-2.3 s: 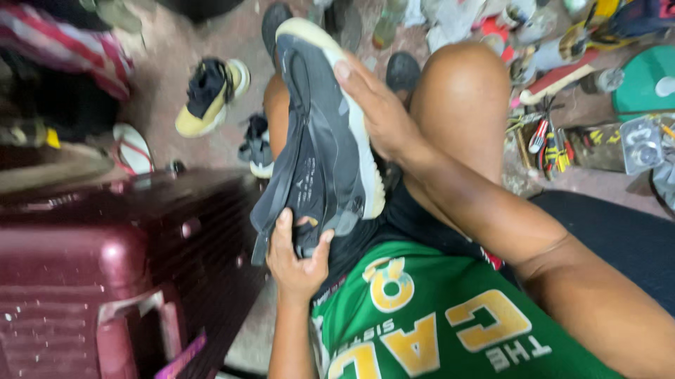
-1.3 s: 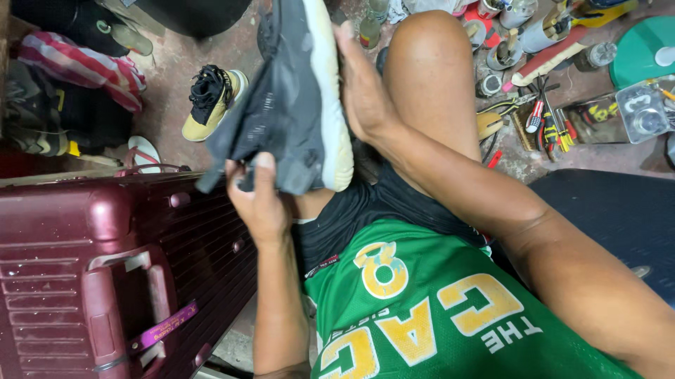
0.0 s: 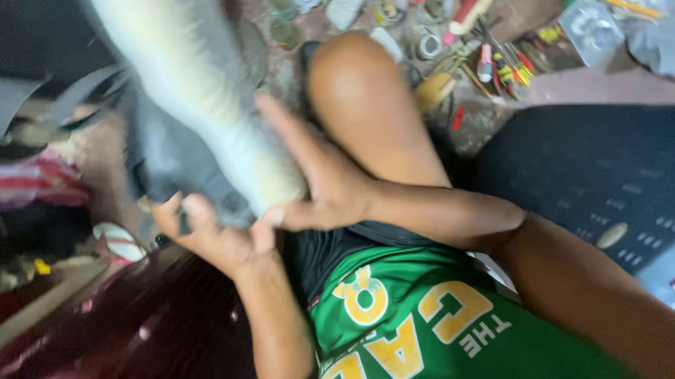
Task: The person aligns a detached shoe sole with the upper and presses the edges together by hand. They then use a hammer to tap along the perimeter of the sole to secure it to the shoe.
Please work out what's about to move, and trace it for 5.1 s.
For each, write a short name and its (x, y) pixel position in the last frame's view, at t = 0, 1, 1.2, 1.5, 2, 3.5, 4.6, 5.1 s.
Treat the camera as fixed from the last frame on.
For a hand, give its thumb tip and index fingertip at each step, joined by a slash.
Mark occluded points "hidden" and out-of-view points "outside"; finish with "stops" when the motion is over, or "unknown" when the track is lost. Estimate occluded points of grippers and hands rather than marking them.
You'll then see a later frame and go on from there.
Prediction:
dark gray sneaker with cream sole: (200, 105) (147, 184) (136, 200) (123, 212) (154, 148) (229, 146) (252, 186) (242, 182)
wooden-handled cobbler's hammer: hidden (317, 126) (317, 126) (308, 138) hidden (349, 135) (341, 129) (404, 115)
left hand: (198, 196)/(164, 182) (157, 172)/(159, 149) (157, 177)/(161, 153) (168, 183)/(175, 159) (164, 214)/(173, 169) (248, 217)/(233, 194) (309, 243)/(211, 235) (272, 219)/(192, 190)
right hand: (268, 225)/(264, 104) (347, 110)/(352, 110) (330, 96)/(336, 92) (319, 84)/(323, 77) (375, 106)/(377, 95) (341, 186)/(343, 152) (307, 200)/(307, 129) (378, 136)/(360, 114)

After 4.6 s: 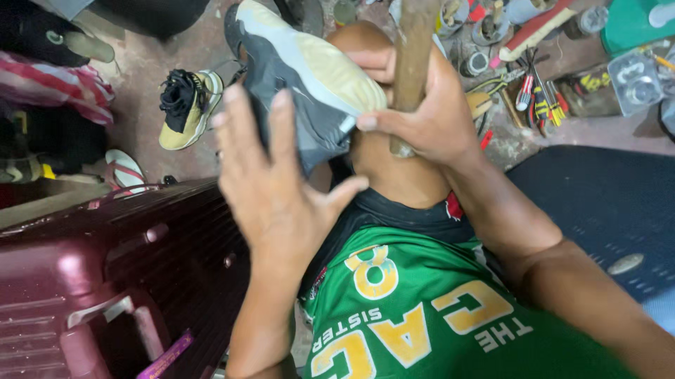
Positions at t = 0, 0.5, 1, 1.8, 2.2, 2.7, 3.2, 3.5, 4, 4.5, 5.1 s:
dark gray sneaker with cream sole: (306, 89) (295, 85) (292, 68) (297, 103) (296, 106) (302, 131) (322, 151) (323, 149) (327, 152) (326, 156) (310, 154)
wooden-handled cobbler's hammer: (416, 47) (498, 22) (494, 45) (384, 85) (376, 99) (498, 118) (488, 149) (455, 157) (369, 186) (362, 123) (378, 91)
left hand: (341, 170)/(262, 106) (308, 142)/(250, 68) (309, 147)/(245, 69) (206, 118)/(181, 99) (236, 5)/outside (243, 93)/(241, 1) (248, 79)/(304, 55) (245, 81)/(299, 49) (240, 77)/(299, 42) (243, 86)/(288, 46) (278, 134)/(255, 84)
right hand: (356, 118)/(376, 48) (455, 55)/(436, 42) (470, 97)/(467, 87) (384, 127)/(386, 131) (381, 138)/(380, 139) (451, 161)/(443, 155) (393, 183)/(404, 177) (400, 185)/(403, 174) (408, 191)/(389, 175) (361, 162)/(357, 129) (387, 139)/(382, 130)

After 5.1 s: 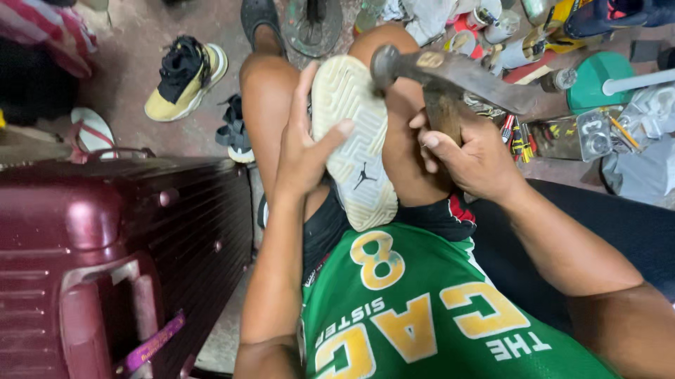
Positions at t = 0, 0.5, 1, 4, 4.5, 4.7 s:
dark gray sneaker with cream sole: (352, 142) (328, 80) (330, 79) (324, 51) (313, 52) (323, 58)
wooden-handled cobbler's hammer: (441, 95) outside (379, 121) (361, 78) (534, 32) (373, 74)
left hand: (333, 114)/(313, 65) (300, 10)/outside outside outside outside outside
right hand: (432, 141)/(423, 134) (618, 144)/(562, 103) (393, 153)/(404, 137) (383, 109)/(393, 105) (465, 94)/(442, 101) (398, 103)/(407, 101)

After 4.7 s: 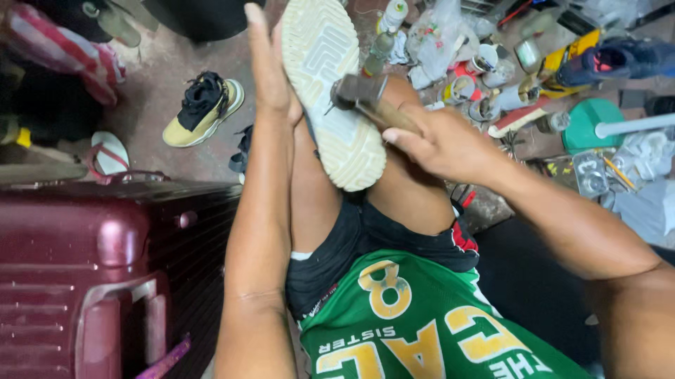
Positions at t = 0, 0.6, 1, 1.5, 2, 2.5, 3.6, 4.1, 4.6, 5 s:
dark gray sneaker with cream sole: (331, 89) (339, 118) (347, 93) (375, 77) (342, 95) (332, 109) (308, 120) (300, 116) (302, 111) (305, 116)
wooden-handled cobbler's hammer: (380, 106) (432, 84) (543, 40) (435, 87) (433, 50) (396, 59) (465, 156) (419, 177) (407, 160) (406, 137)
left hand: (243, 15)/outside (257, 44)/(335, 24) (299, 39)/(338, 27) outside (253, 146)/(256, 144) (290, 148)/(257, 108) (324, 143)/(277, 116) (334, 152)/(273, 122) stops
right hand: (403, 134)/(411, 132) (431, 137)/(417, 115) (480, 97)/(459, 112) (368, 161)/(408, 91) (386, 132)/(401, 102) (378, 136)/(379, 108) (428, 176)/(434, 154) (406, 188)/(411, 166) (393, 180)/(392, 162) (387, 158)/(390, 136)

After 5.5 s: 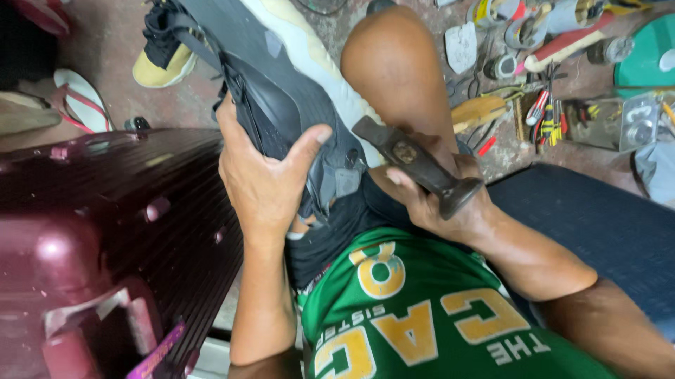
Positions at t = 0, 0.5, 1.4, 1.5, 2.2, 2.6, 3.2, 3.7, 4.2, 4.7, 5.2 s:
dark gray sneaker with cream sole: (285, 89) (284, 99) (289, 100) (287, 99) (288, 102) (288, 98) (284, 106) (291, 109) (295, 102) (298, 107) (302, 112)
wooden-handled cobbler's hammer: (416, 166) (415, 126) (444, 100) (427, 86) (456, 132) (388, 142) (437, 126) (403, 109) (396, 117) (413, 111) (423, 111)
left hand: (327, 133)/(240, 87) (321, 133)/(242, 99) (319, 140)/(246, 95) (322, 139)/(249, 98) (317, 140)/(249, 101) (320, 140)/(233, 93) (305, 144)/(243, 105) (310, 144)/(241, 103) (321, 136)/(236, 98) (323, 139)/(236, 95) (324, 139)/(243, 93)
right hand: (389, 177)/(407, 148) (395, 145)/(402, 124) (395, 117)/(415, 88) (371, 124)/(405, 81) (419, 147)/(421, 120) (370, 161)/(375, 128) (387, 158)/(406, 133) (345, 157)/(372, 94) (353, 142)/(384, 100) (353, 147)/(379, 89) (382, 129)/(399, 88)

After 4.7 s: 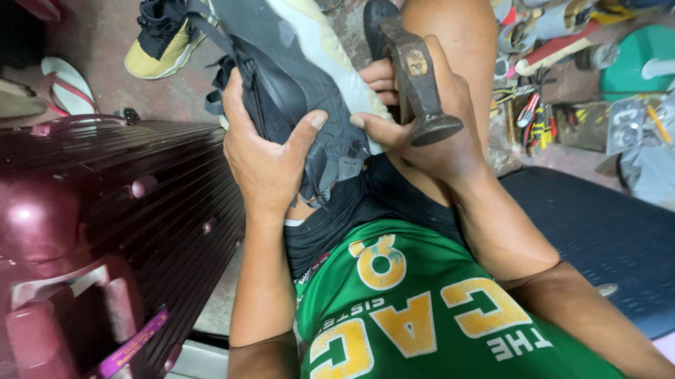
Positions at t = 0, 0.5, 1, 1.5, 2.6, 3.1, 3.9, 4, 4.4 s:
dark gray sneaker with cream sole: (301, 79) (304, 84) (333, 77) (334, 84) (327, 90) (325, 80) (328, 99) (324, 98) (324, 88)
wooden-handled cobbler's hammer: (416, 82) (425, 82) (442, 123) (471, 91) (475, 171) (455, 114) outside outside (488, 59)
left hand: (325, 113)/(238, 67) (326, 113)/(245, 65) (358, 116)/(272, 36) (344, 117)/(284, 46) (324, 111)/(277, 51) (321, 112)/(271, 52) (327, 118)/(278, 62) (326, 119)/(278, 61) (318, 121)/(272, 67)
right hand: (355, 120)/(383, 60) (385, 101)/(402, 60) (404, 130)/(425, 107) (456, 121)/(470, 86) (429, 150)/(423, 131) (436, 131)/(432, 114) outside (387, 11)/outside outside

